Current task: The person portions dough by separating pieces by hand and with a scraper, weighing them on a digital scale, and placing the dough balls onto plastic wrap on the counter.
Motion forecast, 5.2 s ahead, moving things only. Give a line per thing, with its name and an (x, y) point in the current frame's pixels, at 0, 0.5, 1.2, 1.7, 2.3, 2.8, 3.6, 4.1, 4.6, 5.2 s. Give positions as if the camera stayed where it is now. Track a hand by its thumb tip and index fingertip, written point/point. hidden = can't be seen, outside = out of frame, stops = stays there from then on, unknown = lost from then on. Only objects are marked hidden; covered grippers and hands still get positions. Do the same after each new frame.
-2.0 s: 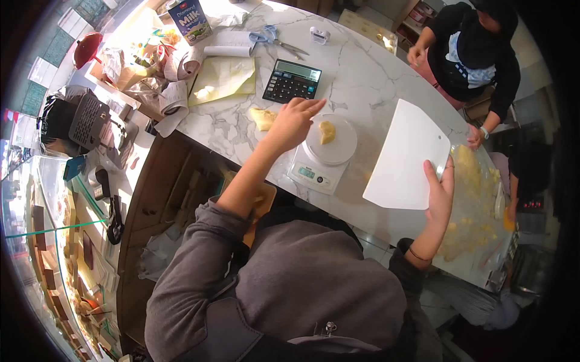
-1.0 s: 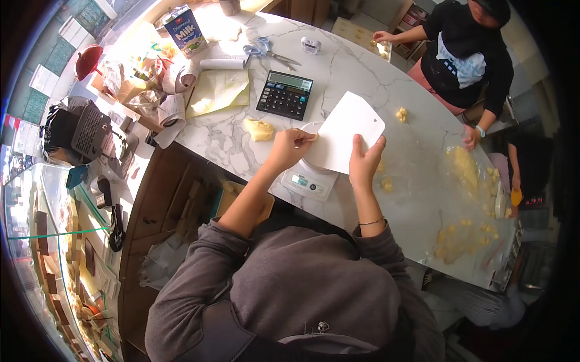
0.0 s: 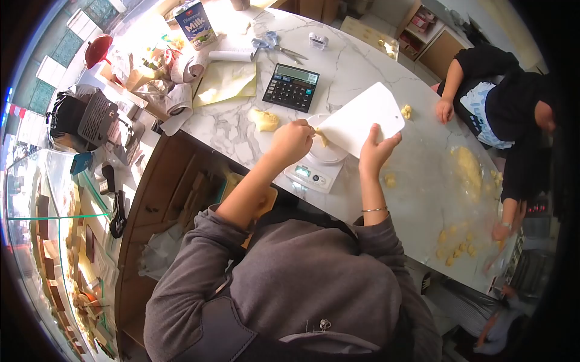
white plastic dough scraper: (362, 120) (417, 142) (421, 154) (426, 158) (451, 213) (436, 220) (444, 221) (426, 242) (415, 239) (380, 160)
small yellow dough ball: (320, 137) (322, 134) (322, 134) (322, 134) (320, 149) (378, 219) (403, 216) (402, 207) (400, 199) hidden
clear plastic wrap sheet: hidden (389, 191) (389, 191) (389, 191) (389, 191) (389, 191) (401, 184) (388, 188) (385, 191) hidden
left hand: (305, 135)/(314, 130) (266, 125)/(267, 123) (269, 124)/(266, 123) (279, 126)/(271, 107) (321, 147)/(322, 141) (380, 218)/(389, 194) (410, 214)/(417, 199) (400, 205)/(404, 193) (358, 214)/(350, 231) (268, 135)/(257, 103)
right hand: (375, 125)/(396, 127) (433, 151)/(444, 151) (438, 164)/(449, 164) (443, 168)/(454, 169) (462, 224)/(465, 226) (444, 228)/(439, 218) (444, 205)/(435, 192) (430, 232)/(423, 217) (421, 230)/(413, 223) (398, 163)/(408, 144)

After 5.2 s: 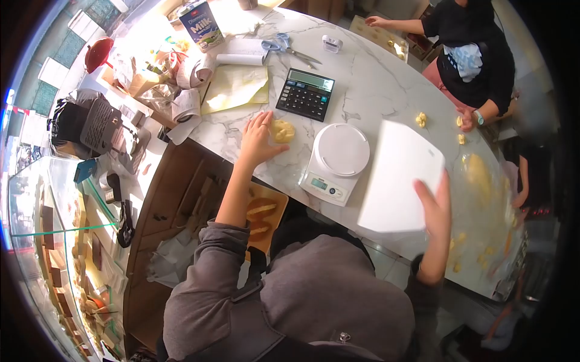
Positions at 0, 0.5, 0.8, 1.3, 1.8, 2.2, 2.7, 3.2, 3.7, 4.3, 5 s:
white plastic dough scraper: (401, 178) (287, 133) (274, 129) (325, 116) (420, 164) (433, 168) (433, 171) (447, 187) (446, 185) (471, 237) (430, 257)
small yellow dough ball: hidden hidden hidden (278, 134) (339, 147) (338, 146) (338, 146) (338, 146) (338, 146) (339, 145) (388, 230)
irregular yellow dough lump: (282, 131) (272, 132) (267, 130) (283, 131) stops
left hand: (282, 146)/(270, 112) (276, 140)/(266, 121) (272, 140)/(265, 121) (271, 145)/(268, 126) (329, 157)/(338, 143) (264, 131)/(260, 124) (262, 134)/(261, 128) (259, 134)/(258, 129) (271, 138)/(269, 128) (345, 150)/(345, 140) (390, 236)/(397, 224)
right hand: (418, 183)/(428, 162) (287, 125)/(294, 100) (269, 120)/(275, 98) (333, 110)/(347, 86) (435, 165)/(445, 151) (450, 171)/(460, 157) (450, 177)/(461, 163) (465, 195)/(473, 183) (463, 193)/(471, 181) (484, 247)/(483, 233) (430, 241)/(416, 229)

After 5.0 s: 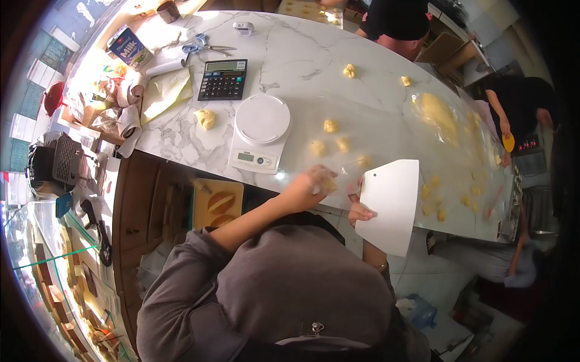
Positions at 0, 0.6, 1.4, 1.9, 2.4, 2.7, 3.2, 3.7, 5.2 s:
white plastic dough scraper: (390, 205) (380, 213) (220, 102) (193, 110) (199, 102) (259, 54) (379, 129) (412, 149) (379, 127)
small yellow dough ball: (328, 186) (336, 169) stops
small yellow dough ball: hidden hidden hidden hidden (195, 129) (228, 118) (262, 119) stops
left hand: (331, 191)/(335, 177) (256, 175)/(252, 173) (205, 129)/(198, 119) (201, 128)/(191, 117) (195, 132)/(188, 128) (227, 125)/(211, 112) (203, 114)/(199, 111) (187, 126)/(189, 126) (208, 126)/(198, 119)
right hand: (385, 188)/(360, 177) (370, 201)/(351, 194) (221, 88)/(226, 60) (189, 105)/(189, 85) (195, 90)/(199, 68) (266, 35)/(276, 18) (403, 122)/(411, 104) (438, 151)/(446, 137) (407, 126)/(419, 108)

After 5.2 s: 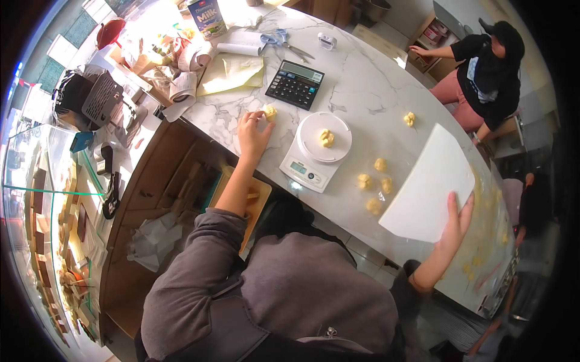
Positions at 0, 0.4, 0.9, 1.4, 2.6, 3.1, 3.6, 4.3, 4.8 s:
white plastic dough scraper: (430, 186) (282, 84) (268, 105) (261, 103) (446, 201) (446, 212) (442, 216) (461, 225) (464, 284)
left hand: (270, 124)/(262, 113) (260, 121)/(259, 116) (260, 123)/(259, 116) (254, 126)/(251, 124) (255, 122)/(254, 117) (251, 122)/(251, 119) (250, 122)/(251, 119) (295, 126)/(295, 116) (329, 140)/(320, 124)
right hand: (454, 194)/(465, 181) (287, 73)/(299, 52) (265, 93)/(275, 72) (261, 90)/(275, 72) (467, 207)/(475, 197) (469, 220)/(474, 212) (465, 225)/(468, 216) (476, 238)/(475, 230) (465, 291)/(465, 281)

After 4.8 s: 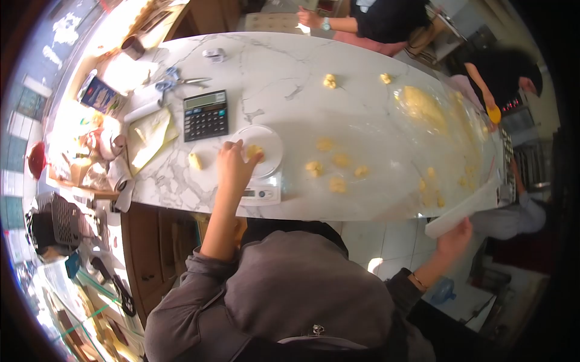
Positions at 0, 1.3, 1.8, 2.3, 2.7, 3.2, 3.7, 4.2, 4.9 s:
white plastic dough scraper: (464, 210) (395, 171) (457, 217) (443, 224) (427, 212) (444, 192) (438, 220) (425, 247) (418, 250)
small yellow dough ball: (255, 152) (363, 230) (388, 233) (379, 206) (371, 185) stops
irregular yellow dough lump: (195, 160) (195, 160) (195, 160) (195, 160) (195, 160) (195, 160) (195, 161) (255, 151) (255, 154)
clear plastic wrap sheet: (352, 174) (353, 173) (370, 187) (365, 185) (351, 177) stops
left hand: (257, 154)/(242, 144) (368, 224)/(369, 207) (389, 231)/(391, 221) (374, 195)/(376, 179) (362, 240)/(357, 229) (227, 205)/(217, 200) (202, 162)/(196, 152) (259, 148)/(249, 123) (213, 124)/(214, 116)
right hand: (468, 216)/(464, 207) (397, 155)/(395, 160) (445, 188)/(441, 186) (433, 204)/(431, 200) (418, 204)/(412, 200) (437, 188)/(429, 193) (437, 202)/(426, 212) (434, 226)/(423, 229) (429, 240)/(419, 228)

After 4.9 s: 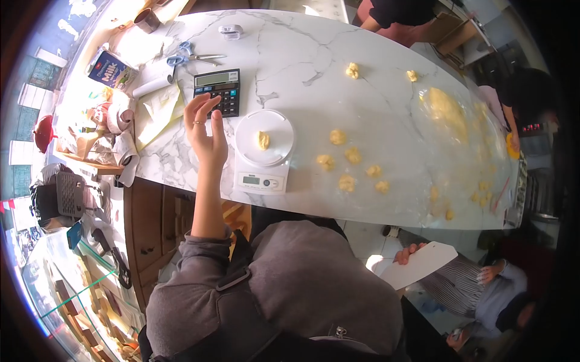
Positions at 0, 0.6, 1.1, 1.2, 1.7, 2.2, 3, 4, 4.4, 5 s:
white plastic dough scraper: (417, 265) (422, 283) (458, 279) (472, 268) (509, 212) (483, 126) (464, 123) stops
clear crinkled plastic cover: (445, 112) (445, 112) (445, 112) (445, 112) (456, 107) (463, 93) (467, 108) (443, 100) stops
large yellow dough slab: (445, 112) (445, 112) (445, 112) (445, 112) (445, 112) (445, 112) (445, 112) (442, 127) stops
left hand: (217, 109)/(219, 99) (301, 173)/(303, 157) (452, 189)/(456, 177) (462, 176)/(466, 160) (472, 115)/(470, 113) (486, 103)/(487, 101) (482, 118)/(486, 101) (446, 119)/(429, 114) (444, 122)/(426, 113) (442, 116)/(425, 102)
right hand: (430, 257)/(422, 243) (428, 275)/(427, 265) (465, 284)/(465, 278) (479, 273)/(481, 268) (513, 219)/(516, 212) (486, 133)/(486, 124) (469, 123)/(465, 113) (468, 134)/(464, 118) stops

